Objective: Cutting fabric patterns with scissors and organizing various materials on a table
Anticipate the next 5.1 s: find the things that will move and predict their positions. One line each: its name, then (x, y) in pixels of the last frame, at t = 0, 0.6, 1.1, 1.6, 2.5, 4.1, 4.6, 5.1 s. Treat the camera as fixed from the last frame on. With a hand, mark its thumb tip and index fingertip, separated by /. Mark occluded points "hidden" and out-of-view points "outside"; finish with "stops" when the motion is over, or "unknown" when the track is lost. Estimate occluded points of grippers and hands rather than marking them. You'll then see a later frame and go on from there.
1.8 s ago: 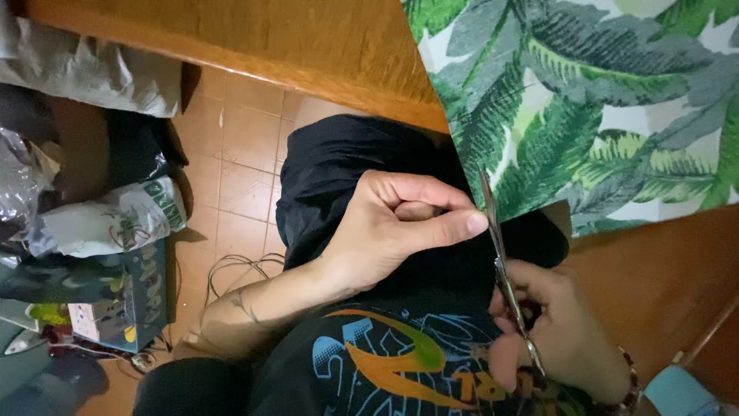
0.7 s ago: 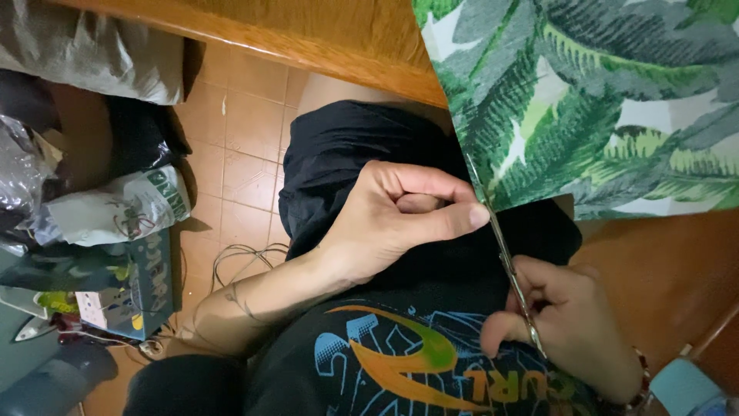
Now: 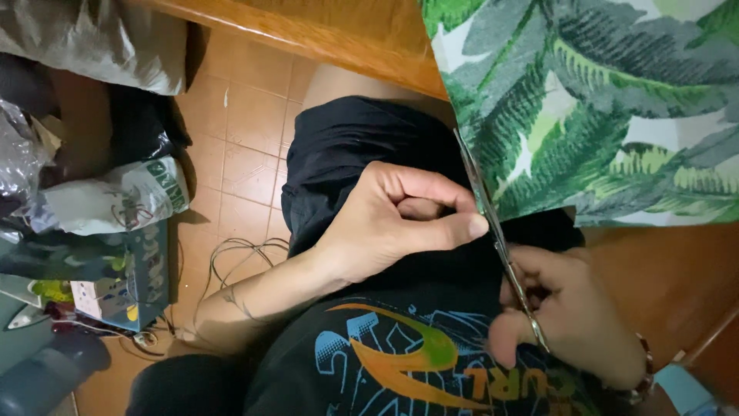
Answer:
metal scissors: (501, 245) (501, 237) (501, 236) (517, 259) (508, 243) outside outside outside
green leaf-print fabric panel: (610, 90) (607, 86) (606, 86) (608, 66) (613, 0) (613, 0) (613, 0) (612, 44)
thin green fabric strip: hidden hidden hidden (440, 183) (355, 108) outside hidden hidden
left hand: (482, 223)/(476, 229) (482, 225)/(475, 234) (482, 223)/(473, 231) (434, 223)/(421, 223) (364, 121)/(345, 127) outside unknown
right hand: (477, 349)/(515, 307) (491, 333)/(514, 300) (465, 310)/(512, 311) (562, 369)/(524, 308) (519, 318)/(521, 290) outside/(729, 96) unknown

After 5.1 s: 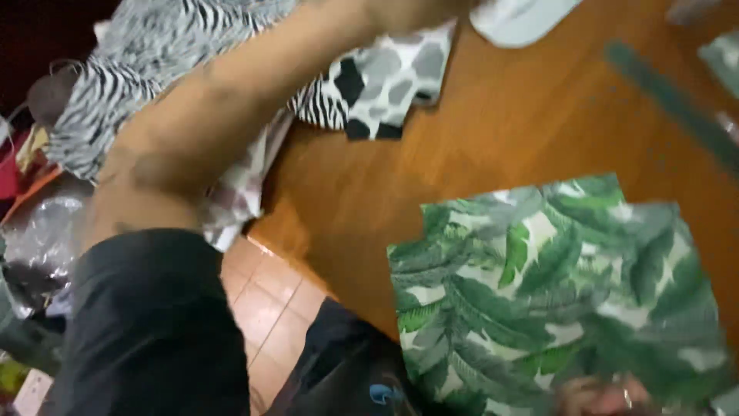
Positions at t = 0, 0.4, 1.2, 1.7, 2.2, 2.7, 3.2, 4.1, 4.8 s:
metal scissors: (629, 399) outside outside outside outside outside outside outside outside
green leaf-print fabric panel: (548, 306) (551, 300) (555, 296) (551, 282) (506, 265) (509, 281) (510, 287) (515, 282) (498, 283)
right hand: (658, 396)/(625, 399) outside/(565, 415) outside outside outside outside outside outside outside

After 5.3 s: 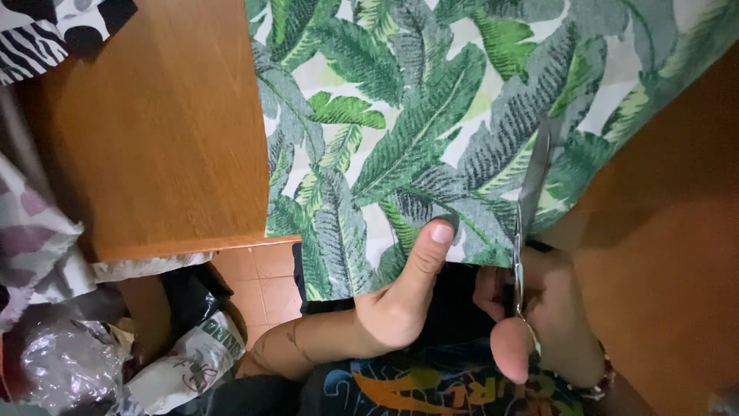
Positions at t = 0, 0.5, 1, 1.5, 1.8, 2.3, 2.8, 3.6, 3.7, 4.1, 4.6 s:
metal scissors: (518, 245) (500, 245) (523, 287) (560, 292) (570, 280) (569, 280) (571, 273) (520, 270) (516, 265) (507, 243) (495, 213)
green leaf-print fabric panel: (450, 125) (439, 125) (411, 141) (390, 166) (378, 165) (377, 171) (376, 166) (342, 146) (334, 142) (298, 107) (259, 71)
left hand: (439, 225)/(445, 193) (416, 228)/(396, 182) (373, 259)/(346, 254) (363, 282)/(336, 223) (361, 282)/(341, 219) (364, 286)/(347, 227) (364, 284)/(349, 235) (357, 298)/(328, 228) (354, 294)/(325, 226) (333, 274)/(291, 192) (321, 244)/(258, 147)
right hand: (525, 331)/(500, 315) (502, 339)/(500, 310) (540, 315)/(526, 320) (605, 391)/(599, 300) (595, 278)/(595, 267) (630, 369)/(611, 293) (632, 364)/(629, 309) (551, 351)/(579, 278) (548, 344)/(568, 281) (535, 339)/(569, 265) (537, 316)/(570, 240)

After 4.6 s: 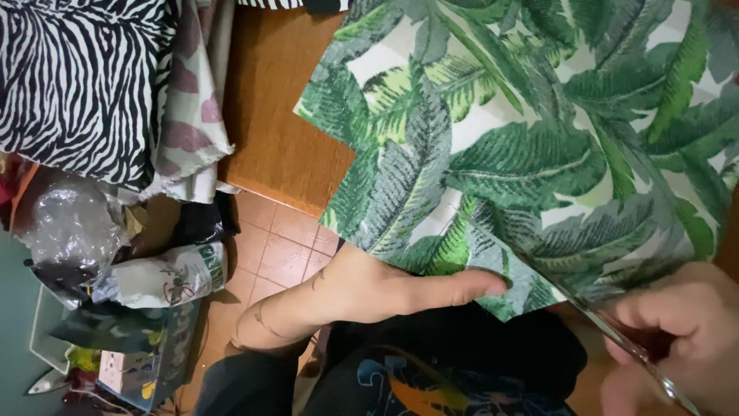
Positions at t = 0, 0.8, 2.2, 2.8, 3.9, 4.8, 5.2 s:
metal scissors: (583, 310) (592, 264) (621, 300) (623, 300) (680, 311) (662, 317) (661, 303)
green leaf-print fabric panel: (531, 133) (552, 82) (617, 114) (606, 117) (712, 135) outside outside
left hand: (495, 285)/(481, 183) (466, 218)/(324, 126) (565, 267)/(532, 100) (551, 270)/(532, 120) (578, 251)/(643, 191) (591, 305)/(733, 227) (595, 265)/outside
right hand: outside/(644, 367) (588, 372)/(655, 346) (637, 401)/(678, 366) (615, 409)/(682, 359) outside/(735, 375) (718, 365)/(724, 383) outside/(710, 366)

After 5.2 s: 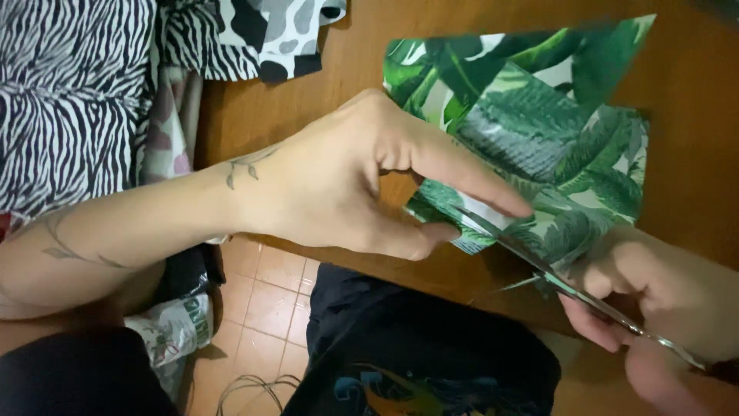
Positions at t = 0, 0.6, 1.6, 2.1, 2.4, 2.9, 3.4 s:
metal scissors: (572, 291) (535, 276) (531, 286) (540, 284) (540, 271) (552, 259) (538, 261)
green leaf-print fabric panel: (537, 139) (539, 108) (481, 104) (484, 99) (489, 95) (491, 83) (482, 84)
left hand: (460, 245)/(527, 206) (426, 227)/(498, 187) (410, 235)/(471, 197) (411, 213)/(471, 168) (413, 185)/(452, 153) (434, 185)/(468, 134) (439, 203)/(480, 144)
right hand: (632, 360)/(623, 345) (594, 394)/(601, 329) (566, 405)/(599, 343) (568, 390)/(598, 337) (581, 374)/(594, 324) (563, 364)/(597, 319) (542, 381)/(597, 320)

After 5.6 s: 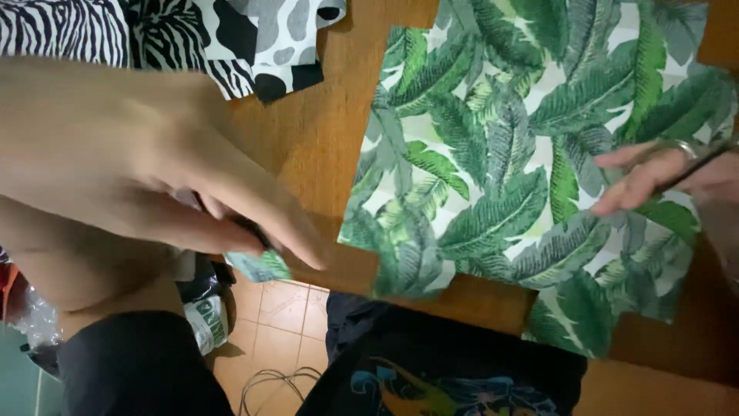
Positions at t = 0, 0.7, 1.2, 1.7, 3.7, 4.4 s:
metal scissors: (699, 168) (720, 151) (709, 83) (728, 57) (630, 391) (531, 395)
green leaf-print fabric panel: (537, 168) (521, 135) (521, 135) (521, 135) (503, 232) (513, 276)
small leaf-print fabric offcut: (256, 263) (301, 59) hidden hidden hidden hidden
left hand: (246, 255)/(329, 255) (304, 8)/(333, 9) unknown
right hand: (707, 247)/(617, 202) (658, 188)/(657, 151) (671, 129)/(638, 133) (653, 153)/(616, 152) outside outside/(510, 408)

